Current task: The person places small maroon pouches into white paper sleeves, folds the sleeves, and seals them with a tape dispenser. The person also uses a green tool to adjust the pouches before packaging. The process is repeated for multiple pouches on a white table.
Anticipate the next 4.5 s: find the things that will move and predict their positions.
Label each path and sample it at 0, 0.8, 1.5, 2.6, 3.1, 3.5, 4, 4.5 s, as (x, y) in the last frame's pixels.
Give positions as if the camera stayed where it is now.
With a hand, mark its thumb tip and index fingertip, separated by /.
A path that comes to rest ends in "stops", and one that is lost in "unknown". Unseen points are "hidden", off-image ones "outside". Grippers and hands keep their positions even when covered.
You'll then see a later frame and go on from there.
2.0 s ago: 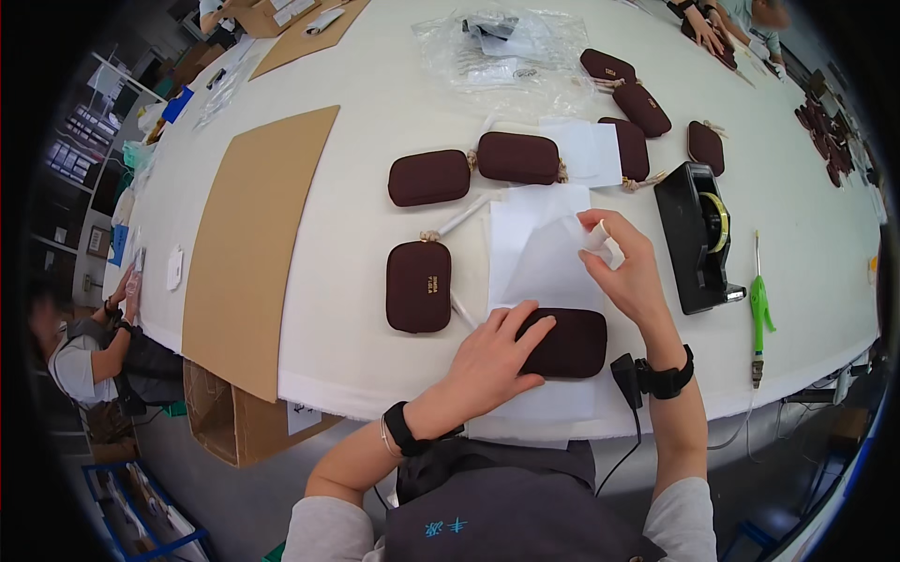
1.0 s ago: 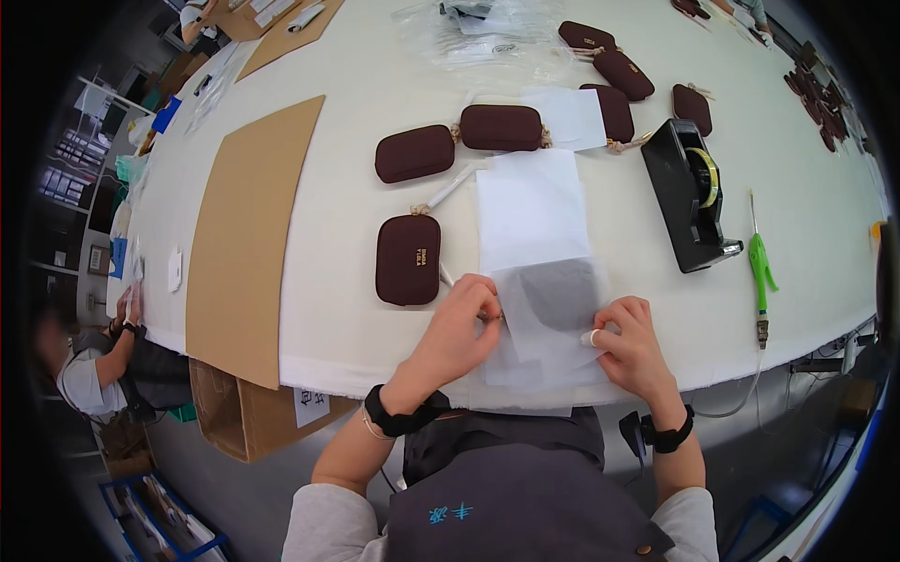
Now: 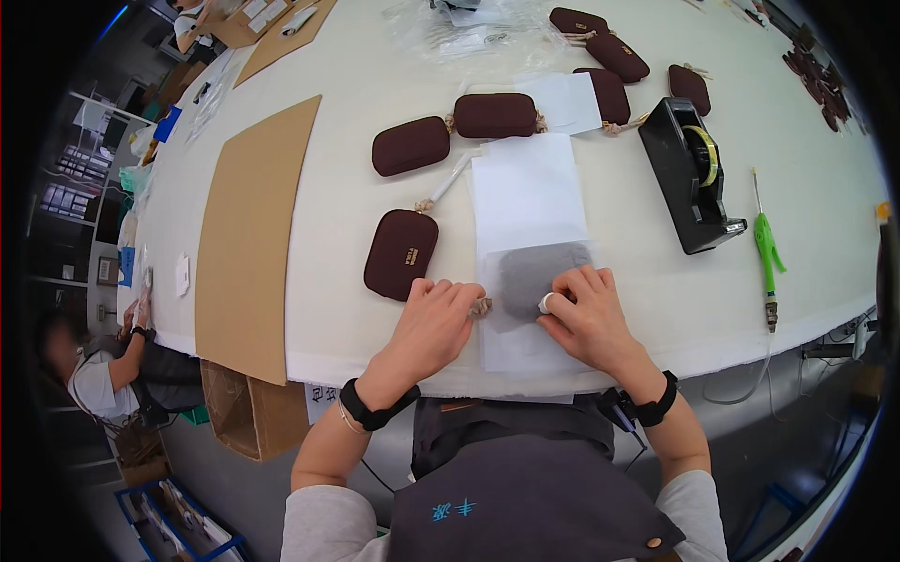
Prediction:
maroon pouch: (544, 281) (543, 279) (545, 272) (548, 271) (545, 267) (542, 271) (544, 263) (551, 261)
white tissue paper sheet: (537, 295) (539, 293) (544, 301) (548, 298) (546, 280) (540, 277) (545, 267) (552, 266)
left hand: (469, 323)/(479, 294) (518, 333)/(521, 323) (534, 313)/(524, 315) (530, 310)/(521, 314) (530, 313)/(519, 310) (510, 297)/(497, 299) (543, 352)/(558, 308) (536, 351)/(556, 309)
right hand: (547, 318)/(552, 311) (544, 322)/(547, 305) (613, 351)/(605, 342) (615, 358)/(617, 353) (600, 278)/(608, 277) (592, 265)/(601, 263) (598, 269)/(603, 268) (622, 273)/(626, 273)

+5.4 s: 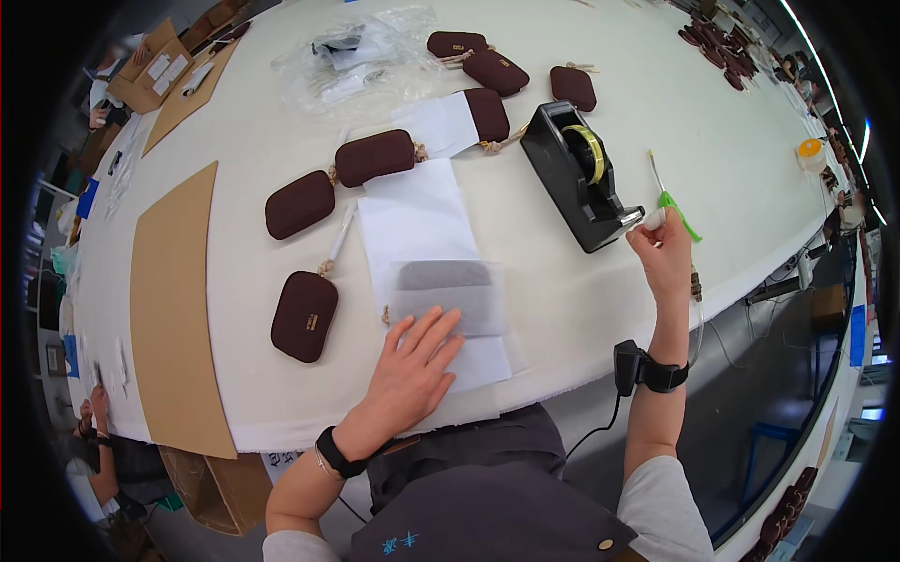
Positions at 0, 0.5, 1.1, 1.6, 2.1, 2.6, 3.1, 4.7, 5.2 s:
maroon pouch: (444, 295) (443, 293) (462, 292) (329, 232) (162, 313) stops
white tissue paper sheet: (446, 298) (441, 296) (461, 292) (328, 232) (159, 315) stops
maroon pouch: (305, 316) (305, 316) (305, 316) (305, 316) (305, 316) (307, 330) (416, 324) (448, 279) (446, 293)
white tissue paper sheet: hidden hidden hidden (426, 282) (426, 282) (426, 282) (428, 272) (444, 315) (432, 286)
left hand: (446, 377)/(457, 343) (452, 375)/(458, 346) (467, 333)/(476, 294) (304, 247)/(308, 244) (278, 304)/(264, 278) (321, 280)/(316, 294) (389, 366)/(400, 371) (434, 326)/(419, 256) (440, 329)/(425, 261)
right hand: (629, 231)/(645, 232) (463, 290)/(478, 283) (506, 234)/(515, 228) (517, 243)/(520, 229) (482, 253)/(478, 240) (439, 209)/(445, 192) (451, 206)/(455, 193) (488, 223)/(491, 222) (685, 252)/(696, 218)

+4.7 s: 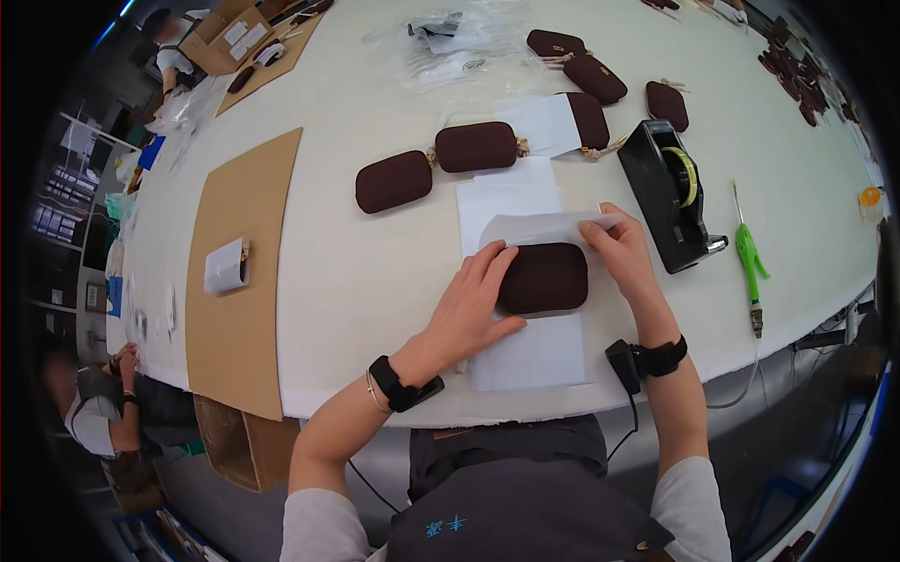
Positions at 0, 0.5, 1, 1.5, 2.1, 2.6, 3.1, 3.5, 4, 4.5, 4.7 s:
maroon pouch: (541, 278) (534, 293) (629, 391) (641, 436) (617, 433) (611, 437) (627, 425) (602, 442) (613, 452) (633, 470) (654, 431)
white tissue paper sheet: (529, 312) (519, 279) stops
green air blow gun: (748, 253) (745, 252) (782, 392) (629, 537) (631, 519) (622, 507) (641, 521) (649, 517) (628, 520) (719, 463) (758, 330)
left hand: (515, 322)/(512, 251) (519, 326)/(515, 256) (623, 387)/(614, 359) (623, 429)/(624, 404) (600, 425)/(596, 405) (591, 431)/(594, 410) (604, 425)/(623, 414) (600, 436)/(612, 447) (576, 430)/(597, 448) (604, 449)/(630, 455) (610, 407)/(621, 385)
right hand: (581, 228)/(583, 228) (751, 285)/(766, 253) (758, 389)/(760, 378) (618, 546)/(632, 542) (621, 537)/(631, 526) (615, 524)/(626, 512) (631, 536)/(643, 522) (637, 536)/(649, 517) (623, 534)/(629, 521) (700, 468)/(716, 457) (746, 338)/(760, 335)

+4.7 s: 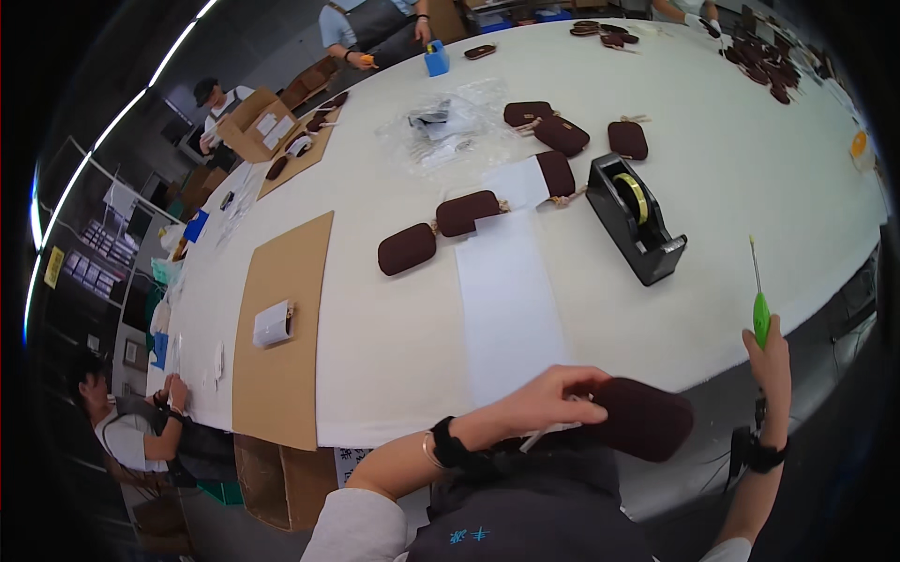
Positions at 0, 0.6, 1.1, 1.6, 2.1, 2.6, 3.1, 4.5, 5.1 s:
maroon pouch: (636, 417) (526, 320) (526, 312) (524, 309) (530, 318) stops
white tissue paper sheet: (512, 309) (512, 309) (518, 319) (532, 326) (535, 344) (535, 341) (531, 346) stops
green air blow gun: (761, 319) (682, 239) stops
left hand: (600, 408)/(612, 390) (512, 355)/(497, 303) (516, 350)/(502, 295) (496, 345)/(480, 309) (492, 356)/(495, 317) (487, 356)/(491, 339) (481, 393)/(494, 376) (521, 359)/(513, 354) (521, 357)/(513, 354)
right hand: (750, 332)/(767, 324) (674, 271)/(671, 258) (528, 237)/(523, 226) (559, 333)/(545, 325) (562, 361)/(550, 358) (537, 354)/(532, 348) (525, 354)/(522, 344) (577, 285)/(570, 275) (569, 414)/(566, 385)

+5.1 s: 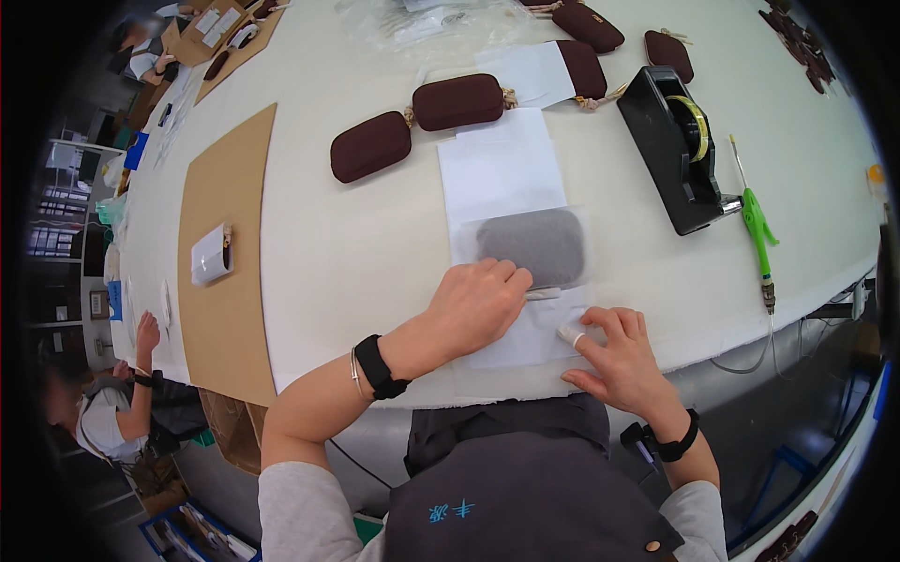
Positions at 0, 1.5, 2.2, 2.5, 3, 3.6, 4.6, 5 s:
white tissue paper sheet: (527, 281) (526, 248) (531, 247) (532, 248) (528, 245) (529, 243) (526, 248) (539, 251)
left hand: (519, 297)/(510, 293) (531, 340)/(541, 292) unknown
right hand: (571, 373)/(572, 338) (556, 252)/(565, 220) (564, 241)/(579, 213) (643, 224)/(659, 199) (726, 198)/(722, 181) (729, 225)/(747, 214) (553, 210)/(563, 178) (600, 234)/(608, 188)

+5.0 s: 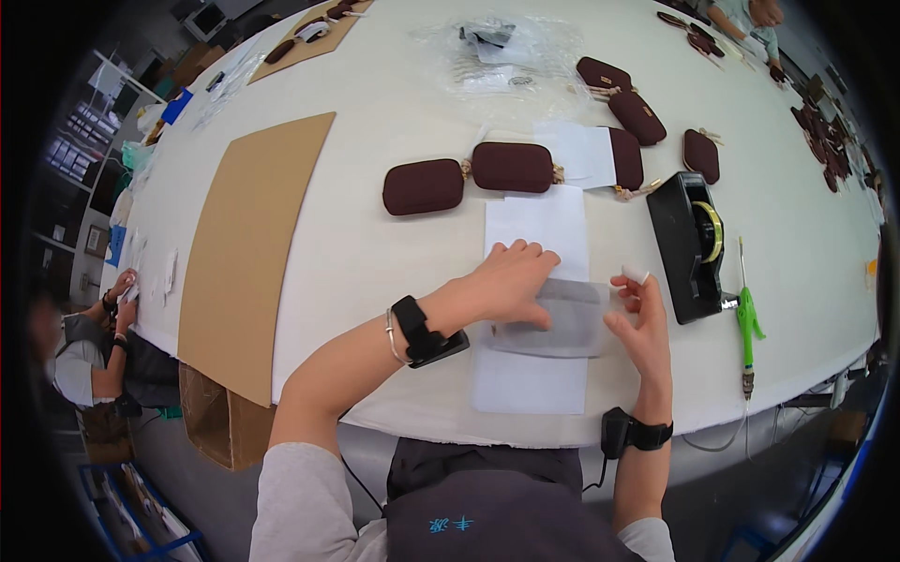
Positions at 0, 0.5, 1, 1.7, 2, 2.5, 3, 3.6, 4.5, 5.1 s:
maroon pouch: (554, 318) (304, 223) (240, 255) stops
white tissue paper sheet: (554, 319) (304, 223) (240, 255) stops
maroon pouch: (423, 187) (423, 187) (427, 187) (524, 297) (611, 416) (619, 476) (596, 466) (579, 456) (527, 319) (535, 310)
green air blow gun: (748, 319) (748, 319) (748, 319) (748, 319) (741, 309) (676, 553) outside (603, 552) (743, 294) (756, 326)
left hand: (540, 325)/(544, 277) (292, 232)/(295, 229) (428, 220)/(430, 160) (490, 247)/(563, 243) (625, 366)/(656, 384) (642, 437)/(649, 461) (622, 432)/(618, 456) (605, 427)/(583, 415) (513, 257)/(514, 269) (521, 278)/(526, 275)
right hand: (608, 313)/(623, 273) (620, 311)/(626, 294) (621, 330)/(624, 310) (721, 358)/(736, 337) (735, 335)/(746, 308) (648, 561)/(660, 547) outside outside/(600, 554) (740, 301)/(760, 284) (570, 326)/(577, 292)

